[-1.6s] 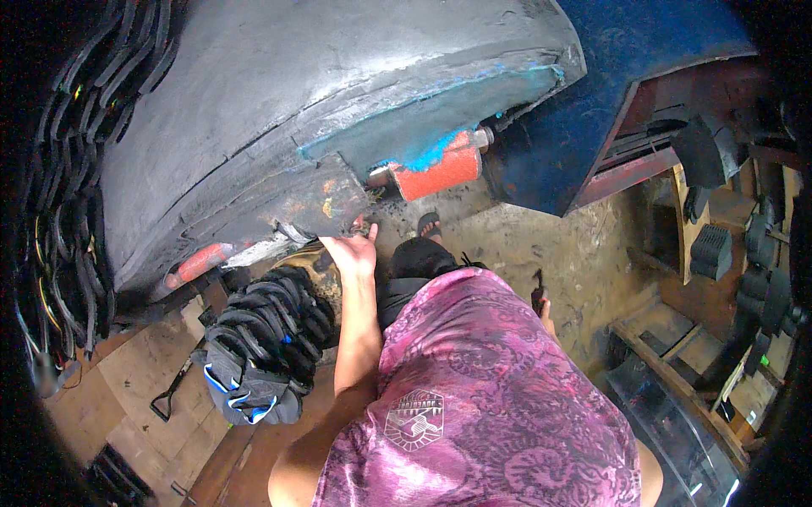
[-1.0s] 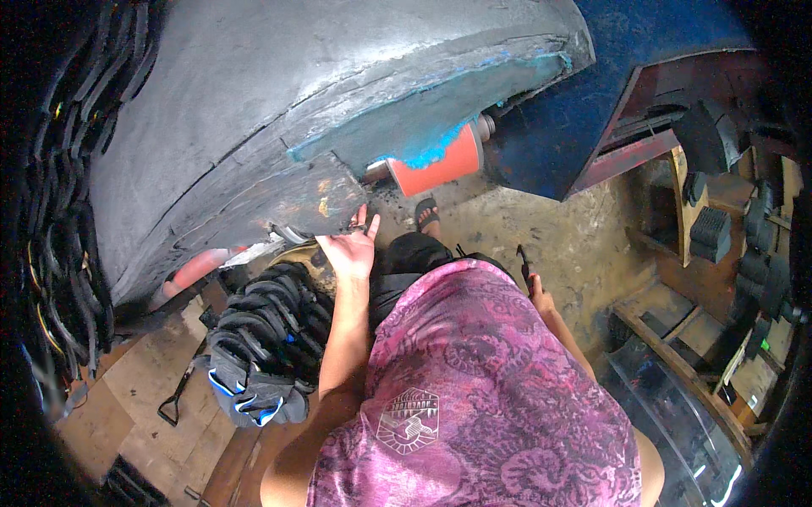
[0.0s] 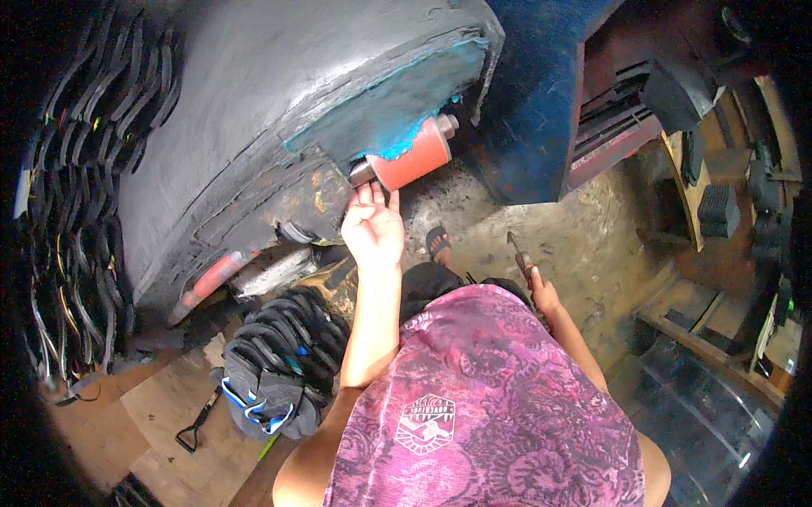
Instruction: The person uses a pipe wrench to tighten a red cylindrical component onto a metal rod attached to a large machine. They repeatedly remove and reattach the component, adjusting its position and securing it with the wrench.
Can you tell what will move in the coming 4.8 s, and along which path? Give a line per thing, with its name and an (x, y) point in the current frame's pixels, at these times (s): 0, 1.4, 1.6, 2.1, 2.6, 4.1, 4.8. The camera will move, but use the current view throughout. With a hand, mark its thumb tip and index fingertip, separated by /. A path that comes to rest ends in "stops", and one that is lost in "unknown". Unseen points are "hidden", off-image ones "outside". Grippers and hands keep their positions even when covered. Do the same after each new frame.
orange pipe wrench: (523, 264) (460, 174) (462, 177) (459, 172) (464, 176) (471, 182) (469, 163)
red sanding drum: (410, 156) (390, 143) (392, 150) (396, 148) (399, 152) (399, 154) (407, 130)
left hand: (371, 211)/(360, 174) (363, 171)/(377, 136) (353, 145)/(369, 113) (351, 168)/(365, 131) (362, 182)/(369, 143) (358, 175)/(371, 128) (366, 150)/(377, 115)
right hand: (534, 269)/(531, 291) (468, 172)/(456, 176) (473, 178)/(456, 186) (467, 175)/(452, 175) (472, 178)/(460, 177) (479, 179)/(464, 199) (468, 164)/(464, 164)

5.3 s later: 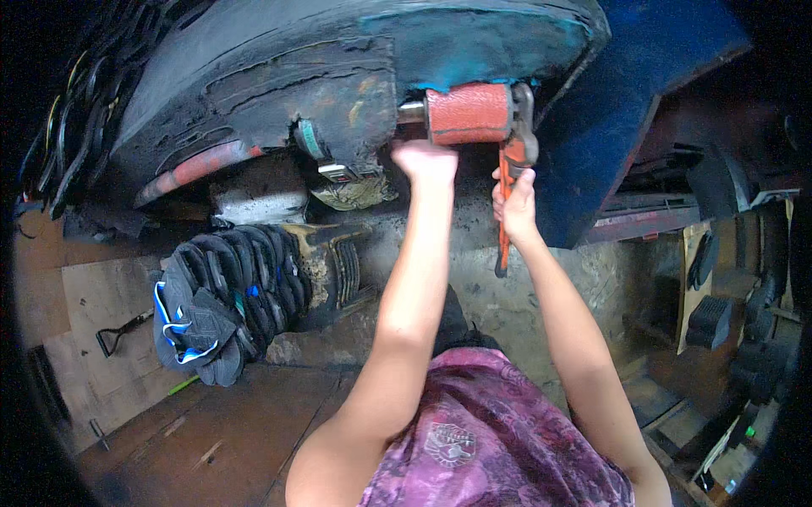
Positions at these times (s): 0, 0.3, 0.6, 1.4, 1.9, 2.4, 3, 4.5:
red sanding drum: (468, 114) (477, 115) (486, 124) (488, 120) (492, 119) (493, 117) (486, 113) (480, 127)
left hand: (394, 127)/(418, 108) (407, 152)/(435, 124) (394, 141)/(425, 110) (421, 132)/(423, 115) (431, 128)/(427, 107) (432, 122)/(430, 109) (393, 137)/(418, 108) (391, 149)/(418, 116)
right hand: (529, 168)/(496, 176) (536, 168)/(500, 176) (539, 174)/(501, 177) (540, 171)/(502, 174) (548, 168)/(508, 171) (546, 169)/(505, 173) (539, 166)/(504, 175) (546, 175)/(506, 185)

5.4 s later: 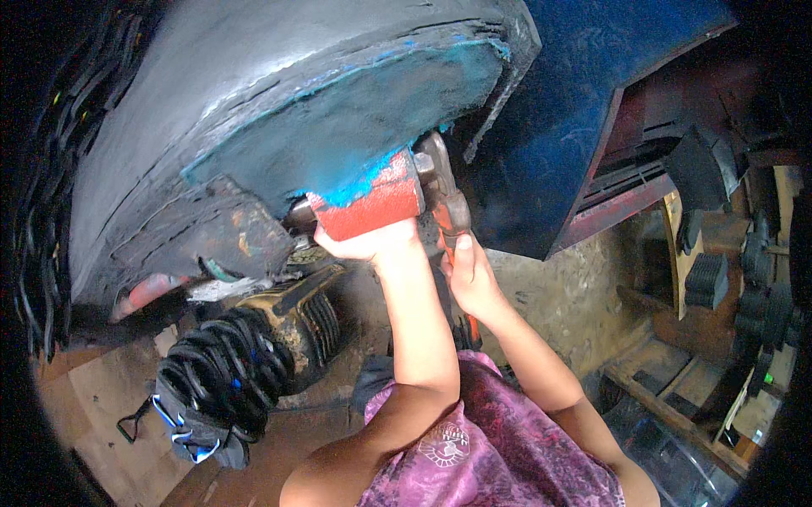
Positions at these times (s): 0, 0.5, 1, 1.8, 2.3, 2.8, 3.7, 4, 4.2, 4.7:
orange pipe wrench: (454, 226) (451, 229) (452, 227) (450, 233) (451, 230) (451, 228) (533, 326) (533, 372) (517, 365) (497, 350)
left hand: (309, 209)/(312, 153) (308, 217)/(315, 159) (302, 192)/(308, 139) (307, 196)/(317, 144) (311, 198)/(317, 144) (307, 190)/(316, 136) (267, 277)/(300, 248) (263, 273)/(294, 256) (265, 268)/(290, 247) (278, 265)/(292, 258)
right hand: (463, 234)/(441, 242) (456, 236)/(442, 232) (461, 242)/(441, 247) (451, 245)/(443, 237) (456, 236)/(444, 245) (452, 237)/(442, 230) (545, 309)/(526, 332) (538, 367)/(530, 381) (525, 368)/(516, 384) (506, 351)/(501, 374)

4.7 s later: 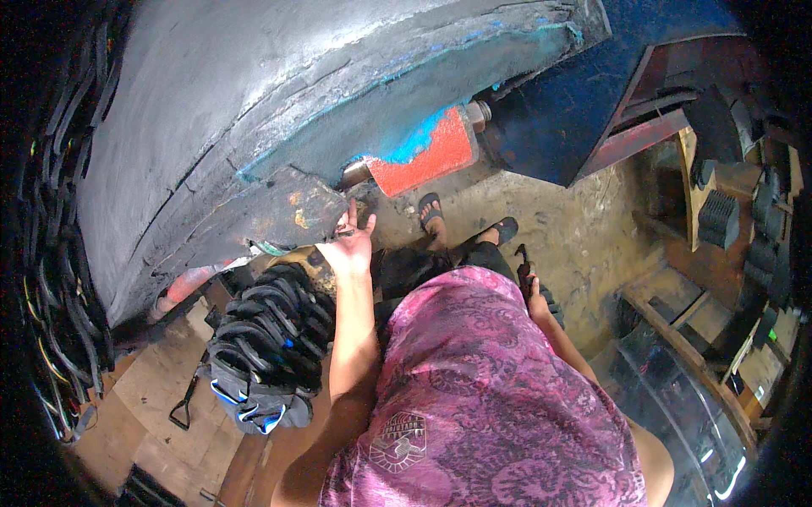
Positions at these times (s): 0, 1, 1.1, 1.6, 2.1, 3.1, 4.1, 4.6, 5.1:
orange pipe wrench: (525, 274) (527, 264) (527, 265) (528, 239) (518, 203) (488, 181) (452, 133) (490, 205) (145, 128)
metal hex nut: (475, 115) (475, 115) (475, 115) (475, 115) (475, 115) (475, 115) (450, 100) (504, 163) (486, 117)
left hand: (312, 220)/(326, 210) (314, 221)/(326, 208) (307, 223)/(328, 205) (365, 228)/(362, 178) (344, 226)/(353, 189) (336, 210)/(336, 193) (380, 216)/(406, 222) (485, 286)/(458, 272) (212, 252)/(202, 255)
right hand: (534, 276)/(530, 297) (538, 266)/(529, 289) (537, 266)/(529, 290) (535, 242)/(529, 266) (529, 213)/(524, 238) (506, 198)/(489, 177) (439, 154)/(447, 132) (496, 298)/(462, 284) (475, 111)/(459, 89)

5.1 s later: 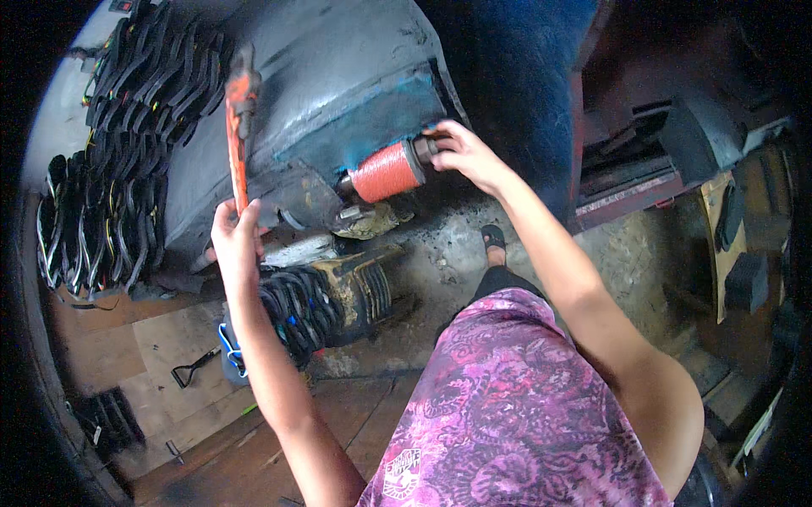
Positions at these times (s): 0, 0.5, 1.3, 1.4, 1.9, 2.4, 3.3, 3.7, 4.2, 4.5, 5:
orange pipe wrench: (239, 127) (234, 152) stops
left hand: (255, 201)/(249, 204) (246, 217)/(236, 209) (377, 244)/(374, 237) (382, 238)/(382, 232) (398, 224)/(406, 222) (398, 230)/(406, 223) (383, 201)/(417, 186) (353, 218)/(403, 176) (350, 191)/(368, 168) stops
right hand: (433, 149)/(428, 135) (427, 146)/(419, 145) (433, 138)/(434, 136) (430, 139)/(431, 147) (437, 139)/(426, 144) (437, 141)/(432, 150) (446, 131)/(441, 148) (447, 123)/(439, 144) (430, 130)/(427, 145) (433, 126)/(428, 144) (431, 134)/(428, 152)

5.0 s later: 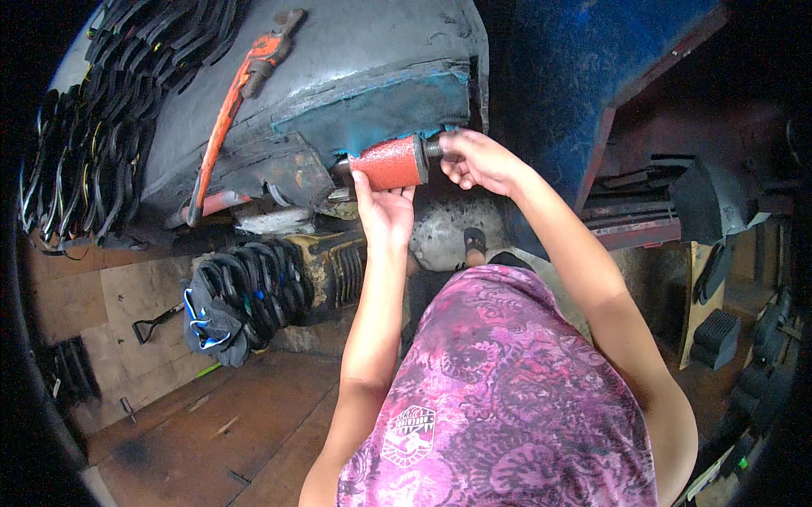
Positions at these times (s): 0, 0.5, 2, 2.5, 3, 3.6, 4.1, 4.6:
red sanding drum: (387, 165) (389, 167) (466, 154) (460, 141) (390, 162) stops
round metal washer: (422, 158) (422, 158) hidden hidden hidden (456, 144) (470, 153) (486, 163)
left hand: (351, 173)/(372, 153) (353, 177)/(373, 154) (477, 206)/(502, 157) (485, 175)/(499, 120) (443, 252)/(431, 222) (437, 253)/(426, 238) (414, 268)/(410, 257) (352, 168)/(352, 154)
right hand: (444, 132)/(436, 150) (450, 130)/(441, 148) (470, 126)/(447, 126) (490, 112)/(477, 114) (414, 140)/(399, 144) (462, 121)/(448, 134) (442, 141)/(444, 138) (509, 135)/(468, 157)

